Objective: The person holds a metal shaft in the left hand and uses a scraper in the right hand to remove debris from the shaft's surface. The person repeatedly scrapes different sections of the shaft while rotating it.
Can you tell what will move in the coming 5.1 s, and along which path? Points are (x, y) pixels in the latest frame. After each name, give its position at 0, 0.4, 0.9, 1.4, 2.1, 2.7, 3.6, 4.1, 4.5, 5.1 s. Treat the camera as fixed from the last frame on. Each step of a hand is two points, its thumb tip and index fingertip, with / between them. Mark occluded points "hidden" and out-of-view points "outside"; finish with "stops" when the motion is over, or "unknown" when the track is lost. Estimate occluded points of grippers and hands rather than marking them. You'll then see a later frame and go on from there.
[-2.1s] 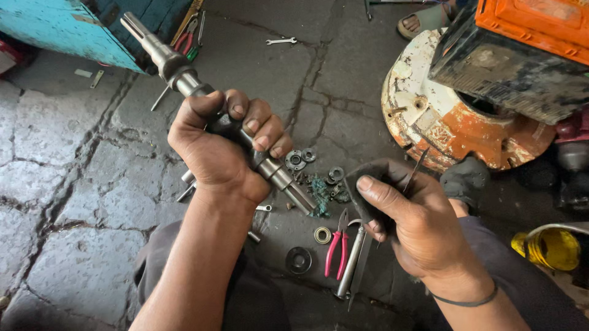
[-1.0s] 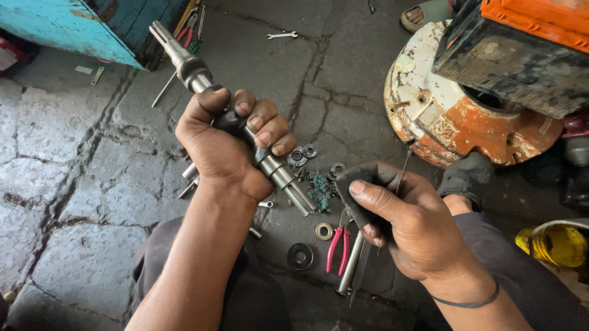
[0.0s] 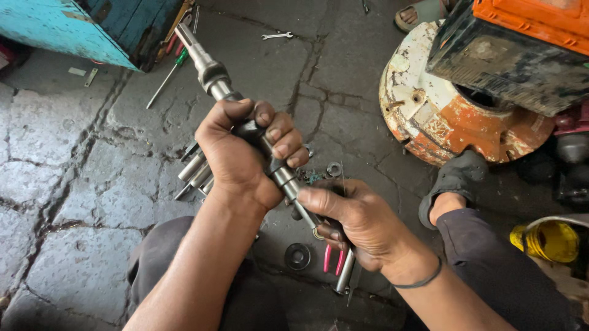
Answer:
steel crankshaft: (249, 129) (245, 127) (247, 126) (248, 126) (232, 120) (233, 128) (242, 140) (234, 138) (241, 137) (233, 131)
black sandpaper piece: (329, 204) (332, 205) (329, 203) (330, 203) (364, 202) (351, 182) (336, 178) (314, 198) (324, 194) (328, 197)
thin metal scraper blade: (343, 184) (354, 203) (344, 193) (349, 198) (379, 209) (363, 185) (365, 205) (333, 217) (311, 225) (344, 195)
left hand: (241, 101)/(257, 122) (235, 98)/(252, 119) (244, 100)/(259, 122) (244, 99)/(258, 121) (224, 93)/(239, 114) (230, 96)/(238, 112) (241, 100)/(243, 117) (234, 100)/(239, 120) (240, 98)/(246, 114) (238, 99)/(248, 101)
right hand: (304, 193)/(315, 213) (316, 226)/(302, 220) (305, 205)/(300, 211) (317, 221)/(309, 222) (351, 174)/(342, 193) (348, 188)/(337, 178) (332, 182)/(333, 166) (301, 214)/(305, 189) (307, 194)/(322, 179) (316, 194)/(332, 179)

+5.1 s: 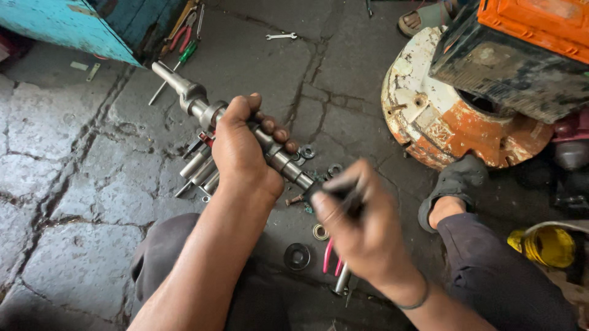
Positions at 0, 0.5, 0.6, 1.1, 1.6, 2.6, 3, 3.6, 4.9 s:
black sandpaper piece: (335, 200) (334, 208) (327, 202) (327, 204) (328, 206) (326, 201) (337, 210) (325, 200) (319, 213)
thin metal scraper blade: (351, 199) (351, 216) (358, 186) (328, 235) hidden hidden (357, 191) hidden (304, 242)
left hand: (247, 100)/(257, 103) (247, 100)/(256, 102) (246, 98)/(254, 104) (248, 97)/(257, 103) (249, 99)/(259, 104) (246, 99)/(258, 103) (252, 97)/(261, 101) (248, 101)/(260, 104) (251, 99)/(256, 115)
right hand: (323, 196)/(339, 183) (325, 187)/(322, 191) (326, 189)/(330, 186) (318, 209)/(332, 194) (315, 199)/(324, 197) (312, 200)/(324, 195) (321, 195)/(317, 208) (311, 196)/(321, 192) (309, 212)/(323, 198)

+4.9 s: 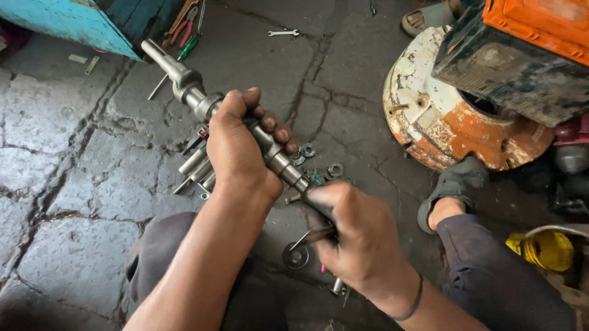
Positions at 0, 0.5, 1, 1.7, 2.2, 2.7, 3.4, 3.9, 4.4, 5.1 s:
steel crankshaft: (236, 125) (231, 120) (235, 124) (234, 122) (235, 120) (233, 120) (233, 121) (233, 120) (231, 119) (257, 99)
black sandpaper piece: (319, 209) (331, 212) (320, 209) (326, 198) (327, 202) (335, 212) (324, 209) (327, 212) (317, 204) (342, 180)
thin metal scraper blade: (304, 238) (351, 198) (305, 236) (326, 224) (339, 216) (353, 198) (314, 231) (352, 192) (302, 230) (327, 197)
left hand: (249, 91)/(254, 107) (247, 89)/(253, 99) (246, 92)/(254, 98) (248, 92)/(257, 97) (249, 90)/(257, 99) (247, 91)/(256, 96) (242, 91)/(253, 97) (248, 92)/(257, 98) (248, 89)/(250, 105) (264, 64)/(272, 89)
right hand: (309, 207)/(323, 193) (317, 193)/(314, 197) (312, 199)/(323, 187) (306, 207)/(322, 195) (319, 199)/(329, 188) (319, 191)/(313, 201) (309, 206)/(326, 190) (314, 193)/(315, 197) (309, 199)/(323, 180) (329, 175)/(346, 161)

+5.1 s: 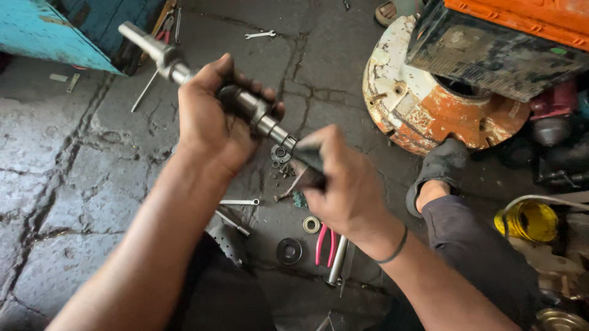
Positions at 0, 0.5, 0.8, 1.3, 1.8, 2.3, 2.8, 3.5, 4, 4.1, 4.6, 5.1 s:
steel crankshaft: (221, 92) (204, 93) (216, 86) (204, 72) (208, 76) (191, 59) (264, 81) (255, 103) (244, 111) (239, 111) (237, 83) (245, 104)
black sandpaper piece: (309, 164) (358, 162) (337, 155) (324, 173) (326, 154) (338, 139) (378, 132) (391, 152) (367, 178) (370, 167) (344, 162) (313, 164)
thin metal scraper blade: (296, 182) (388, 153) (368, 146) (347, 157) (366, 148) (385, 139) (402, 131) (412, 150) (382, 173) (386, 163) (359, 158) hidden
left hand: (224, 56)/(235, 80) (199, 56)/(204, 76) (204, 54)/(216, 74) (204, 51)/(212, 67) (225, 52)/(230, 65) (235, 53)/(244, 77) (270, 94)/(268, 72) (272, 98)/(279, 86) (251, 113)/(264, 96) (250, 112)/(257, 95) (232, 62)/(194, 22) (230, 68)/(246, 94)
right hand: (296, 160)/(312, 145) (362, 134)/(350, 156) (340, 143)/(330, 149) (327, 139)/(309, 176) (297, 164)/(313, 146) (327, 149)/(325, 135) (388, 110)/(373, 125) (388, 140)/(385, 143) (356, 159)/(358, 169) (350, 170)/(359, 168) (332, 169)/(313, 155) (303, 172)/(311, 140)

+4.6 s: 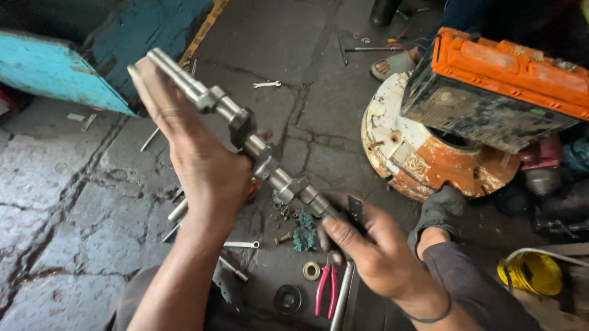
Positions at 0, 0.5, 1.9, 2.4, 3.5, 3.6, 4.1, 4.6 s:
steel crankshaft: (248, 143) (253, 156) (257, 165) (251, 157) (244, 159) (240, 155) stops
black sandpaper piece: (342, 216) (314, 215) (330, 208) (331, 206) (322, 215) (325, 222) (320, 213) (334, 214)
thin metal scraper blade: (356, 213) hidden (350, 202) (349, 201) (339, 208) (338, 209) (345, 208) (353, 208)
left hand: (246, 123)/(216, 91) (242, 125)/(255, 147) (266, 140)/(261, 151) (266, 136)/(262, 147) (258, 137)/(257, 144) (260, 136)/(259, 143) (260, 136)/(259, 144) (248, 131)/(252, 135)
right hand: (331, 223)/(313, 207) (304, 221)/(312, 192) (322, 213)/(333, 209) (326, 203)/(331, 203) (315, 209)/(325, 202) (318, 209)/(316, 216) (312, 214)/(320, 208) (341, 193)/(323, 217)

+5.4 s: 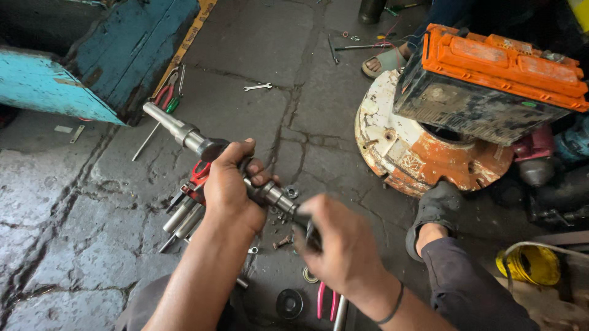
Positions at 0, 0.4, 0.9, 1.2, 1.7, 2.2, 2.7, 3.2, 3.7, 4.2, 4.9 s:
steel crankshaft: (232, 165) (235, 163) (230, 164) (230, 165) (232, 160) (238, 166) (242, 167) (245, 168) (247, 170) (244, 169) (263, 172)
black sandpaper piece: (308, 228) (313, 222) (309, 219) (307, 216) (305, 212) (295, 215) (308, 222) (304, 212) (320, 223) (312, 215) (319, 215)
thin metal scraper blade: (310, 230) hidden hidden hidden hidden (299, 226) (321, 209) (324, 210) (325, 212) (327, 213) hidden
left hand: (248, 140)/(244, 152) (254, 141)/(252, 154) (249, 142)/(246, 153) (248, 142)/(249, 150) (248, 142)/(252, 145) (257, 144)/(255, 156) (261, 146)/(257, 158) (265, 150)/(260, 161) (262, 146)/(260, 158) (263, 153)/(265, 160) (276, 149)/(275, 159)
right hand: (300, 225)/(313, 211) (298, 220)/(310, 213) (295, 214)/(307, 212) (299, 209)/(307, 210) (293, 207)/(307, 210) (284, 215)/(306, 195) (294, 202)/(299, 211) (292, 212)/(308, 202) (318, 190)/(309, 209) (300, 220)/(311, 213) (311, 217)/(322, 197)

